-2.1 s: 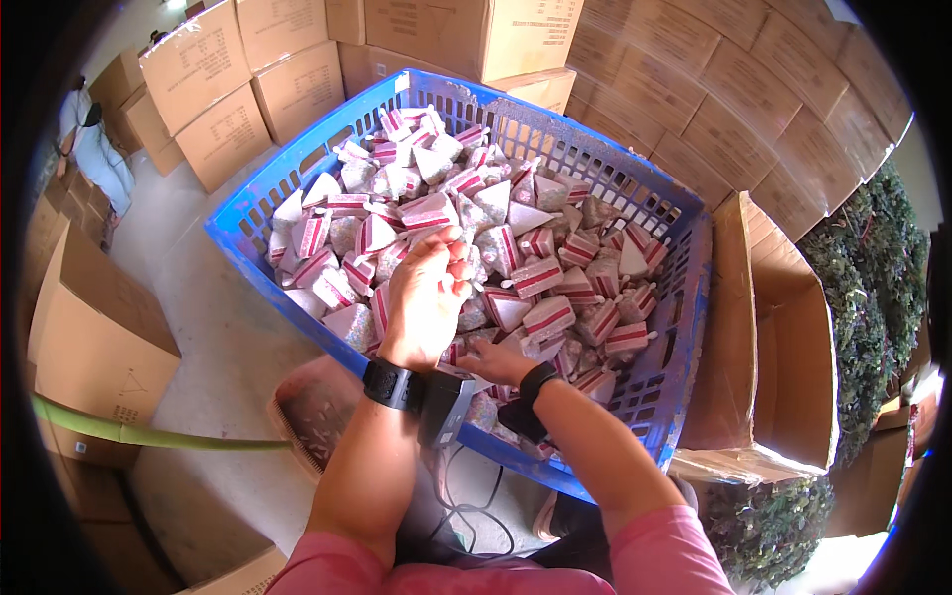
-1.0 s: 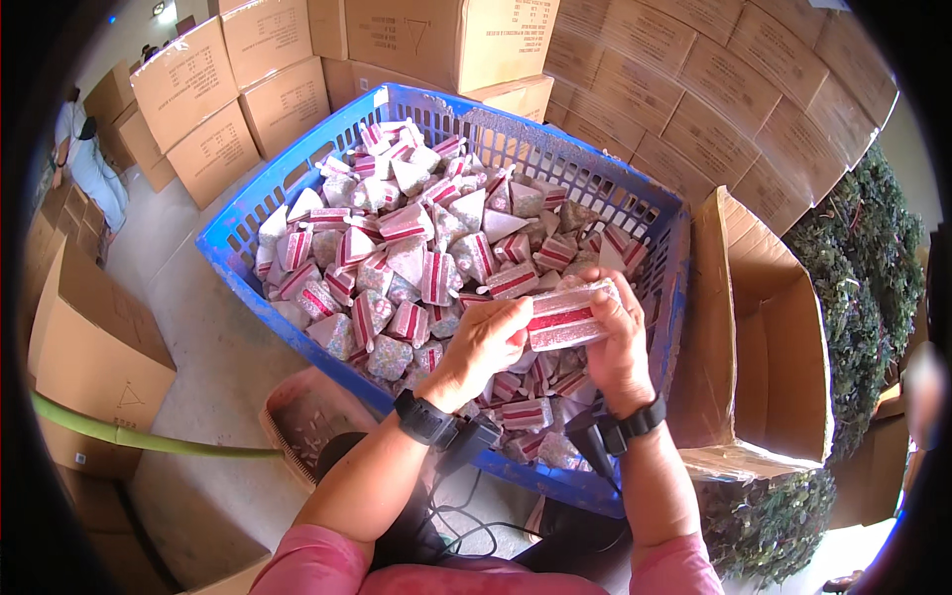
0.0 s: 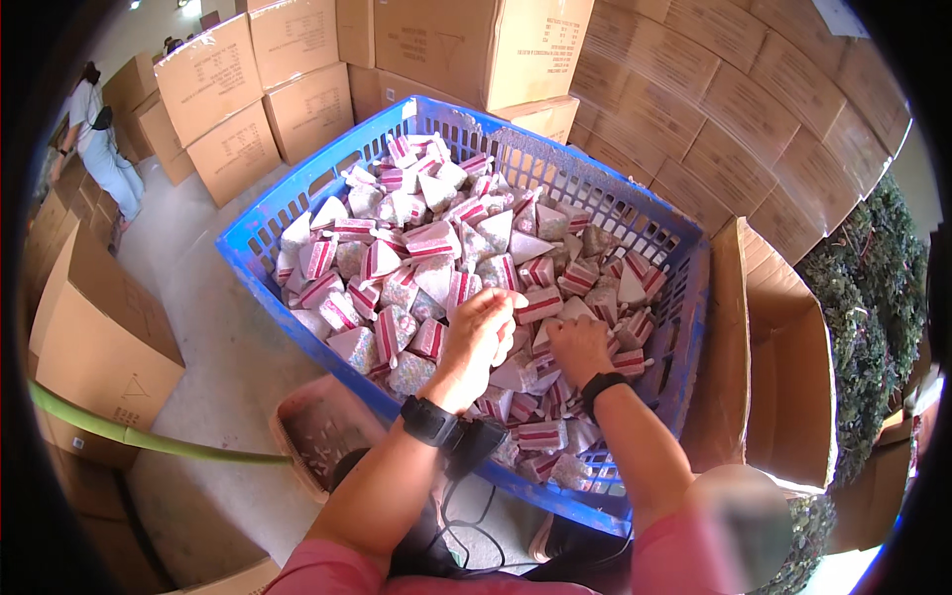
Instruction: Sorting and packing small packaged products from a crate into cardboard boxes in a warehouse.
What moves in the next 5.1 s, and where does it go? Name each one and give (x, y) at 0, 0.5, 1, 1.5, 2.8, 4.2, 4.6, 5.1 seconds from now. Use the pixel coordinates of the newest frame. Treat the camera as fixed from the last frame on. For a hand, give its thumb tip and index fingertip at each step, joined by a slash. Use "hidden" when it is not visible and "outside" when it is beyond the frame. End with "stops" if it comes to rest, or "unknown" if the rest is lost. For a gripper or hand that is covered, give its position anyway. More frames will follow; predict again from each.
wrapped cake-slice ornament with red stripe: hidden hidden (594, 346) (628, 394) hidden hidden hidden hidden
wrapped cake-slice ornament with red stripe: hidden hidden (587, 301) (621, 309) hidden hidden hidden hidden
wrapped cake-slice ornament with red stripe: hidden hidden hidden hidden (513, 374) (583, 354) (605, 353) (607, 366)
left hand: (509, 296)/(522, 305) (528, 301)/(537, 310) (546, 301)/(536, 311) (582, 331)/(578, 359) (343, 288)/(355, 281) (552, 334)/(548, 340) (578, 327)/(583, 364) (577, 343)/(578, 364)
right hand: (560, 337)/(561, 327) (560, 320)/(558, 323) (600, 289)/(580, 298) (656, 327)/(640, 289) (536, 365)/(538, 335) (617, 377)/(621, 318) (637, 376)/(652, 323) (625, 362)/(623, 342)

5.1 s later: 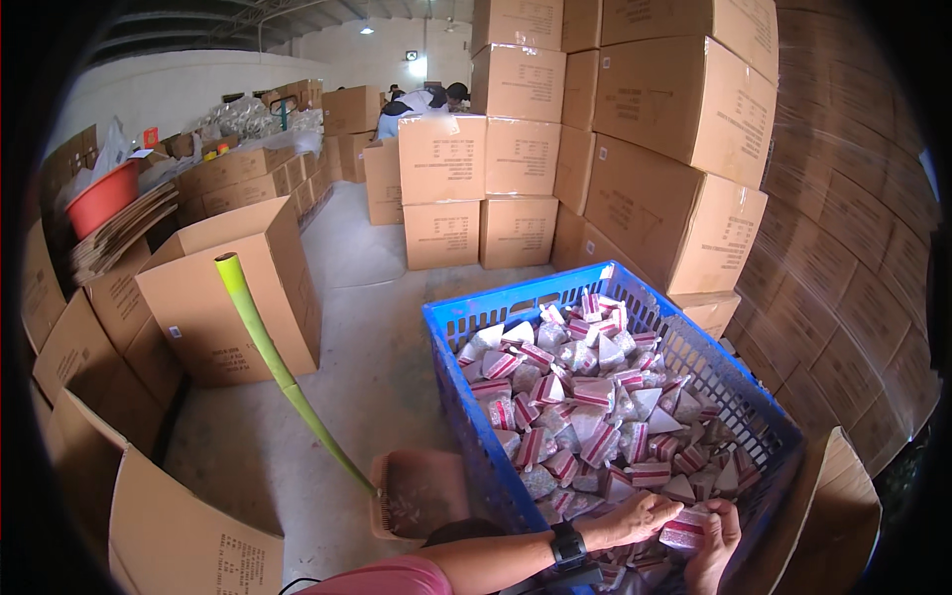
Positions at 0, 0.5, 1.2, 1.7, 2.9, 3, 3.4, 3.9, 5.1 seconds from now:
wrapped cake-slice ornament with red stripe: (687, 530) (696, 514) hidden hidden (697, 556) (699, 561) (701, 559) (686, 556) (657, 525)
wrapped cake-slice ornament with red stripe: hidden hidden hidden hidden (710, 496) (709, 504) (714, 501) (708, 497) (685, 487)
left hand: (675, 501)/(668, 519) (666, 460)/(654, 492) (623, 415)/(627, 415) (604, 436)/(610, 436) (673, 511)/(664, 503) (675, 518)/(665, 508) (677, 495)/(662, 522) (672, 484)/(653, 512) outside
right hand: (705, 520)/(709, 508) (725, 501)/(719, 496) (578, 456)/(582, 450) (552, 481)/(559, 468) (731, 504)/(710, 500) (738, 510)/(712, 507) (748, 513)/(721, 503) (715, 520)/(714, 502) (715, 489)/(668, 490)

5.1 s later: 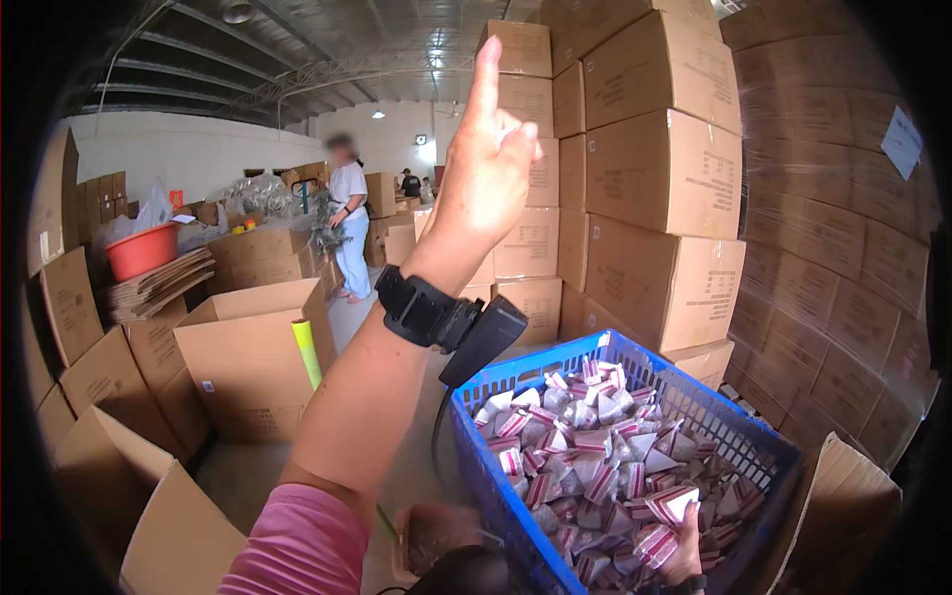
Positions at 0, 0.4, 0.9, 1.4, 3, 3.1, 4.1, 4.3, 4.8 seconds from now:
wrapped cake-slice ornament with red stripe: (654, 546) (665, 545) (661, 547) (661, 552) (826, 565) (834, 573) hidden hidden hidden
left hand: (530, 136)/(485, 55) (487, 322)/(481, 261) (426, 500)/(429, 502) (433, 550)/(434, 548) (477, 455)/(491, 454) (483, 454)/(497, 454) (460, 427)/(477, 427) (462, 365)/(488, 365) (780, 466)/(784, 478)
right hand: (702, 503)/(660, 511) (710, 501)/(670, 510) (698, 502)/(666, 513) (697, 507)/(668, 521) (857, 539)/(861, 521) (856, 548)/(861, 531) (803, 577)/(802, 584) (799, 570)/(797, 578) (804, 575)/(801, 586)

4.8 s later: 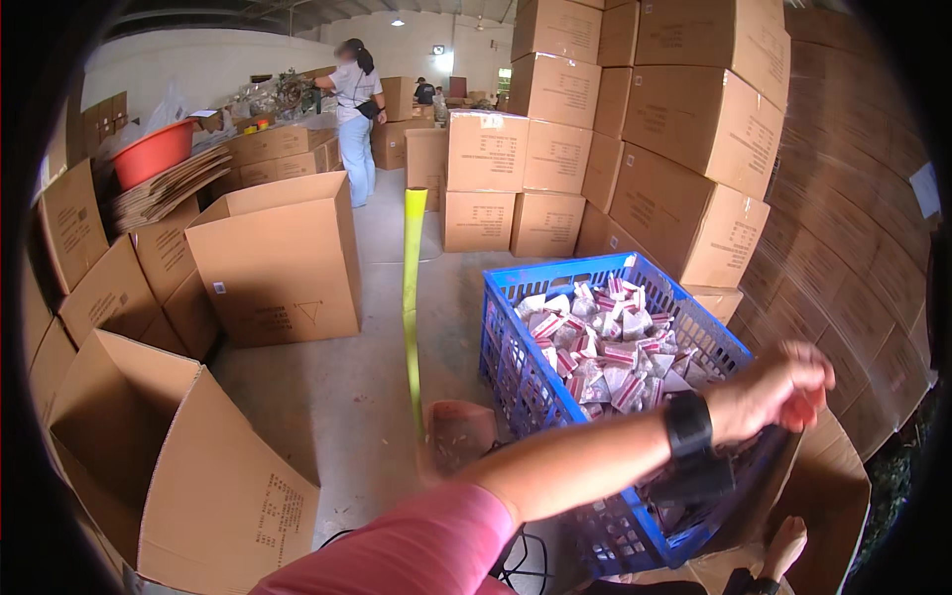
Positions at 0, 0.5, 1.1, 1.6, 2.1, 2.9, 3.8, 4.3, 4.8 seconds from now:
wrapped cake-slice ornament with red stripe: hidden hidden hidden hidden (681, 389) (681, 389) (681, 389) (667, 416) (691, 381)
left hand: (822, 370)/(822, 383) (654, 365)/(661, 366) (763, 381)/(766, 385) (693, 435)/(698, 436) (661, 378)/(664, 376) (698, 391)/(690, 392) (661, 354)/(660, 377) (661, 363)/(660, 367) (669, 386)/(653, 392)
right hand: (792, 519)/(788, 530) (773, 527)/(768, 532) (784, 507)/(776, 517) (803, 484)/(802, 485) (631, 435)/(640, 426) (687, 420)/(700, 409) (723, 405)/(715, 405) (679, 434)/(683, 420) (692, 414)/(709, 386)

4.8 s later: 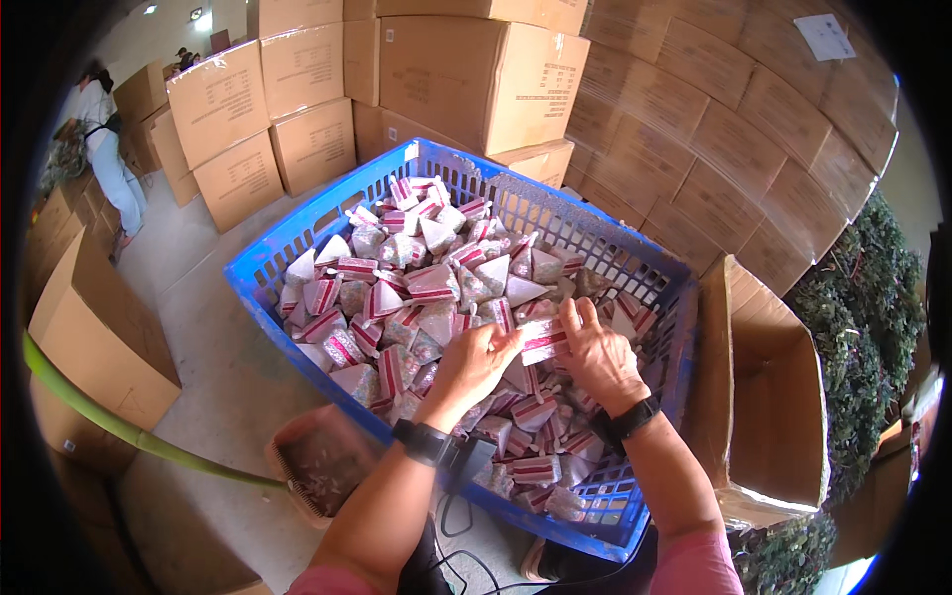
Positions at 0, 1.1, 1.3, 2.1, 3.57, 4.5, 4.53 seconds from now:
wrapped cake-slice ornament with red stripe: hidden (725, 384) (743, 410) hidden hidden hidden hidden
wrapped cake-slice ornament with red stripe: (543, 341) (757, 312) (745, 374) hidden hidden hidden hidden
wrapped cake-slice ornament with red stripe: hidden hidden hidden hidden (617, 343) (557, 361) (559, 355)
left hand: (512, 331)/(493, 343) (497, 321)/(514, 332) (514, 325)/(528, 324) (529, 331)/(544, 332) (568, 347)/(570, 380) (521, 334)/(531, 338) (523, 334)/(532, 339)
right hand: (562, 347)/(573, 302) (740, 329)/(759, 312) (751, 343)/(779, 314) (525, 355)/(524, 350) (664, 332)/(632, 320) (550, 368)/(570, 343) (555, 359)/(573, 337)

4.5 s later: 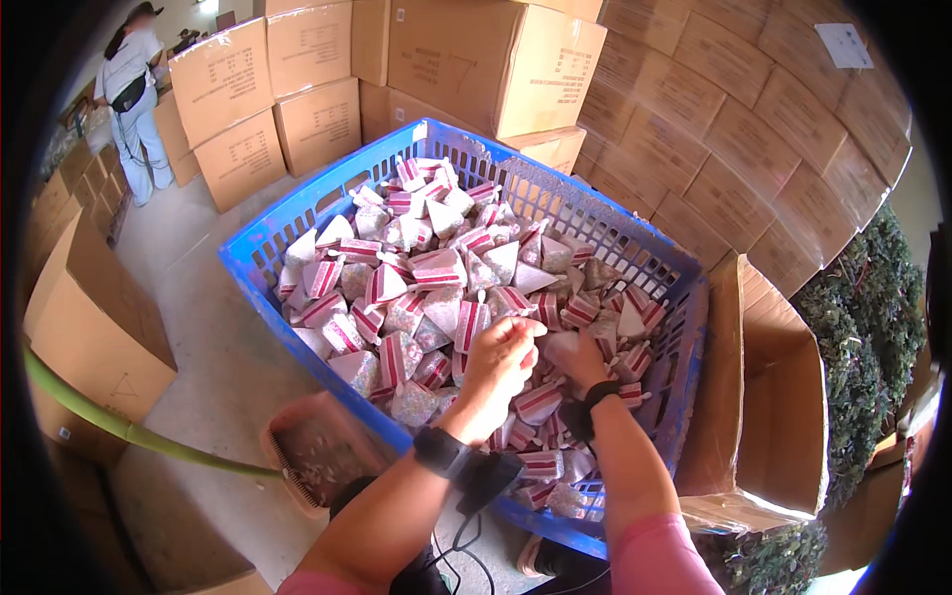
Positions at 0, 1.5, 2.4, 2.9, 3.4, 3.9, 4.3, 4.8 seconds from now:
wrapped cake-slice ornament with red stripe: (561, 348) hidden hidden (584, 406) (613, 406) (633, 417) hidden hidden
wrapped cake-slice ornament with red stripe: hidden hidden (526, 376) (602, 336) (596, 350) (591, 365) (625, 347) hidden
left hand: (530, 328)/(538, 332) (559, 342)/(556, 355) (515, 319)/(516, 320) (553, 342)/(544, 362) (557, 365)/(543, 390) (555, 369)/(536, 385) (537, 358)/(522, 370) (511, 328)/(515, 333)
right hand: (556, 352)/(575, 330) (536, 384)/(541, 367) (530, 393)/(530, 375) (618, 368)/(572, 341) (646, 369)/(614, 305) (608, 398)/(618, 330) (647, 372)/(665, 323) (588, 366)/(594, 325)

